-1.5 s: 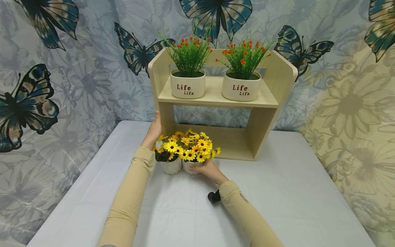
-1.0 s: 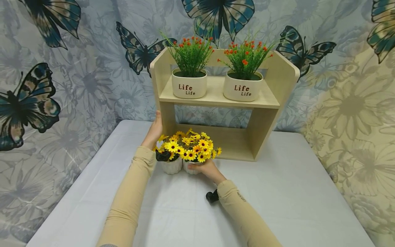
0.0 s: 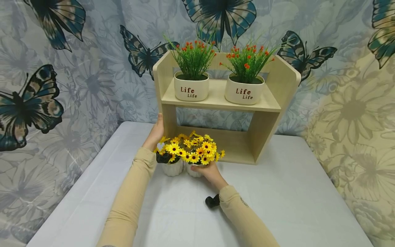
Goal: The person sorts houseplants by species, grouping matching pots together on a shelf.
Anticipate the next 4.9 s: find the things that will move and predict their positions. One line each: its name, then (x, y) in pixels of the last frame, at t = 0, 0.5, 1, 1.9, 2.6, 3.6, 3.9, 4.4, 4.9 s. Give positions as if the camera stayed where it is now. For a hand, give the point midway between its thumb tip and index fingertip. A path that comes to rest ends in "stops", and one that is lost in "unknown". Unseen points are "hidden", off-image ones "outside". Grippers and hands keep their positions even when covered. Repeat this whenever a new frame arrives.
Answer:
white pot of yellow daisies: (200, 157) (209, 152) (217, 144) (206, 142) (203, 140) (200, 139) stops
right hand: (199, 160) (209, 155) (217, 147) (210, 145) (206, 144) (201, 146) (201, 146) (205, 146) (202, 155)

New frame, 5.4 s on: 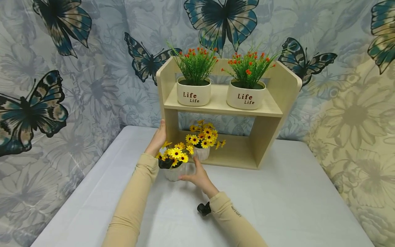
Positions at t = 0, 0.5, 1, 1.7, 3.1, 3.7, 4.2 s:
white pot of yellow daisies: (174, 162) (174, 162) (173, 161) (173, 162) (184, 165) (203, 167) (223, 166)
right hand: (192, 165) (187, 164) (178, 165) (177, 164) (187, 168) (205, 168) (225, 168)

